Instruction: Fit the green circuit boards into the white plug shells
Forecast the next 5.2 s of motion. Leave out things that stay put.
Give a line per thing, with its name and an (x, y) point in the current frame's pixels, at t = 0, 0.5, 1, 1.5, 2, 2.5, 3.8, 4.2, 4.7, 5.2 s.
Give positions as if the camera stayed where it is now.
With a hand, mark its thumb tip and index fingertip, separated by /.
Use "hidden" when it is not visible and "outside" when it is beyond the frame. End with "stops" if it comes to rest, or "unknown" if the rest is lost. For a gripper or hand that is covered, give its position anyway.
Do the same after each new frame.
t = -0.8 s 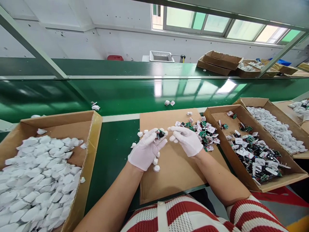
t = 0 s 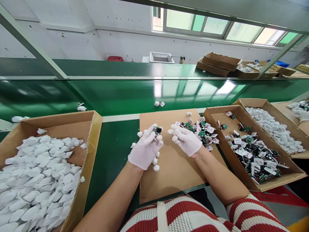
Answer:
green circuit board: (158, 131) (160, 133) (169, 135) (153, 129) (162, 134) (165, 136) (166, 137) (164, 139) (164, 142) hidden
white plug shell: (175, 139) (172, 140) (176, 139) (175, 136) (178, 147) hidden (170, 140) (167, 137) (167, 139) (168, 140)
left hand: (156, 132)/(156, 125) (161, 133)/(159, 127) (168, 139)/(165, 129) (153, 128)/(154, 126) (161, 133)/(160, 128) (167, 137)/(168, 131) (168, 139)/(167, 134) (164, 137)/(165, 134) (164, 137)/(165, 139) (170, 144)/(173, 146)
right hand: (175, 130)/(170, 126) (173, 130)/(167, 127) (167, 139)/(167, 133) (177, 127)/(172, 121) (169, 137)/(169, 135) (169, 141)/(166, 139) (170, 141)/(165, 134) (168, 140)/(164, 139) (168, 145)/(167, 134) (168, 148)/(164, 144)

